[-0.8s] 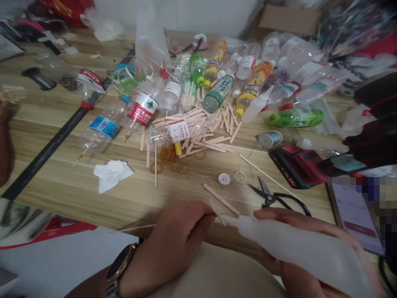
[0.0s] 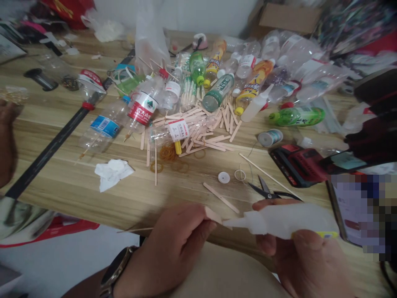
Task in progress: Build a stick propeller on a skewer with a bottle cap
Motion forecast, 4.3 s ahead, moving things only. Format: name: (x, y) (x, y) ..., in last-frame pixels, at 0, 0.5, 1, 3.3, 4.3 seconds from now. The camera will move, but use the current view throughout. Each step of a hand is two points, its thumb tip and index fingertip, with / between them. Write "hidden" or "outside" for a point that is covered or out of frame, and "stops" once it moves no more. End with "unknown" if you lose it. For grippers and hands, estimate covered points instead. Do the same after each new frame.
translucent glue bottle with nozzle: (288, 222) (284, 221) (281, 215) hidden (316, 244)
wooden stick propeller on a skewer: (214, 217) (222, 226) (219, 228) (220, 222) (223, 229)
left hand: (208, 219)/(206, 240) (207, 221)/(215, 236) (207, 219)/(213, 234) (207, 222)/(218, 229) (207, 220)/(210, 241)
right hand: (301, 228)/(268, 208) (298, 228)/(269, 207) (292, 219)/(270, 203) unknown

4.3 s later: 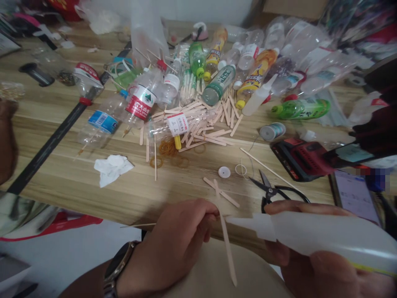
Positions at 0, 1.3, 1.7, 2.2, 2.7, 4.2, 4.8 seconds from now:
translucent glue bottle with nozzle: (319, 237) (317, 241) (322, 248) (320, 246) (317, 241) (317, 254) (312, 242)
wooden stick propeller on a skewer: (223, 223) (225, 227) (220, 233) (222, 221) (223, 224) (219, 217) (220, 220)
left hand: (207, 214)/(209, 234) (207, 223)/(215, 227) (206, 226)/(214, 228) (206, 223)/(214, 227) (207, 219)/(212, 228) (206, 217)/(206, 235) (209, 212)/(206, 231)
right hand: (313, 239)/(304, 217) (315, 250)/(306, 221) (313, 256)/(309, 224) (320, 257)/(306, 221) (305, 239)/(302, 216) (314, 276)/(319, 230) (303, 250)/(304, 218)

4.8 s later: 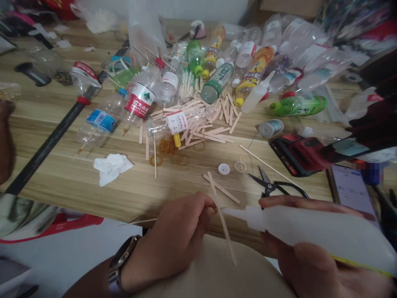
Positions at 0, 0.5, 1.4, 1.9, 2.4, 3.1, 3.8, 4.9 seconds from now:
translucent glue bottle with nozzle: (310, 231) (309, 231) (305, 223) (308, 223) (310, 221) (280, 204) (282, 204) (275, 200)
wooden stick propeller on a skewer: (221, 214) (214, 220) (222, 213) (223, 213) (205, 200) (209, 201) (209, 205) (210, 218)
left hand: (209, 208)/(207, 226) (206, 211)/(207, 228) (215, 209)/(214, 217) (213, 209)/(215, 218) (207, 201)/(209, 224) (221, 212)/(220, 216) (215, 209)/(209, 226) (219, 214)/(213, 230)
right hand: (302, 238)/(303, 209) (296, 238)/(294, 208) (298, 225)/(294, 204) (296, 221)/(296, 204) (303, 218)/(296, 201) (282, 205)/(270, 192) (282, 203)/(270, 191) (283, 202)/(266, 191)

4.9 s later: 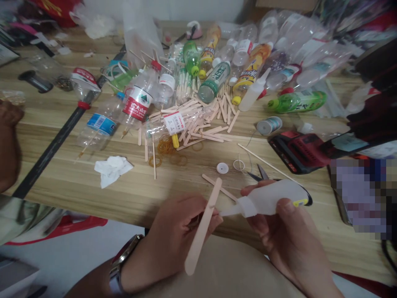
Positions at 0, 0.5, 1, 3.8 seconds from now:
wooden stick propeller on a skewer: (207, 217) (204, 214) (202, 214) (159, 187)
left hand: (215, 213)/(210, 229) (204, 212)/(203, 232) (210, 212)/(206, 226) (152, 190)/(156, 195)
right hand: (276, 199)/(262, 189) (273, 198)/(259, 188) (271, 198)/(259, 187) (264, 195)/(259, 180)

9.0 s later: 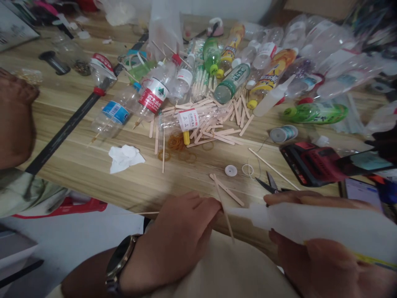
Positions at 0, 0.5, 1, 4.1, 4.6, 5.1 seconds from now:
translucent glue bottle with nozzle: (316, 228) (317, 229) (318, 231) (318, 237) (320, 236) (333, 234)
wooden stick propeller on a skewer: (223, 208) (223, 206) (223, 208) (225, 211) (224, 211) (225, 217)

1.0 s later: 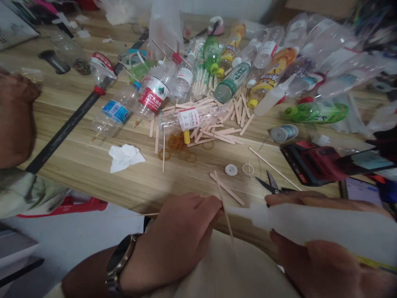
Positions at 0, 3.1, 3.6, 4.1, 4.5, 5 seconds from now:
translucent glue bottle with nozzle: (319, 229) (320, 235) (321, 235) (335, 233) (328, 227) (312, 210)
wooden stick propeller on a skewer: (224, 207) (226, 210) (225, 210) (226, 216) (221, 218) (214, 212)
left hand: (209, 211)/(217, 221) (210, 214)/(218, 222) (210, 213)/(217, 222) (210, 212)/(215, 224) (214, 210)/(214, 228) (206, 211)/(207, 227)
right hand: (309, 231)/(313, 206) (307, 251)/(326, 221) (314, 237)/(330, 216) (355, 249)/(319, 206) (320, 228)/(309, 204) (328, 222)/(285, 194)

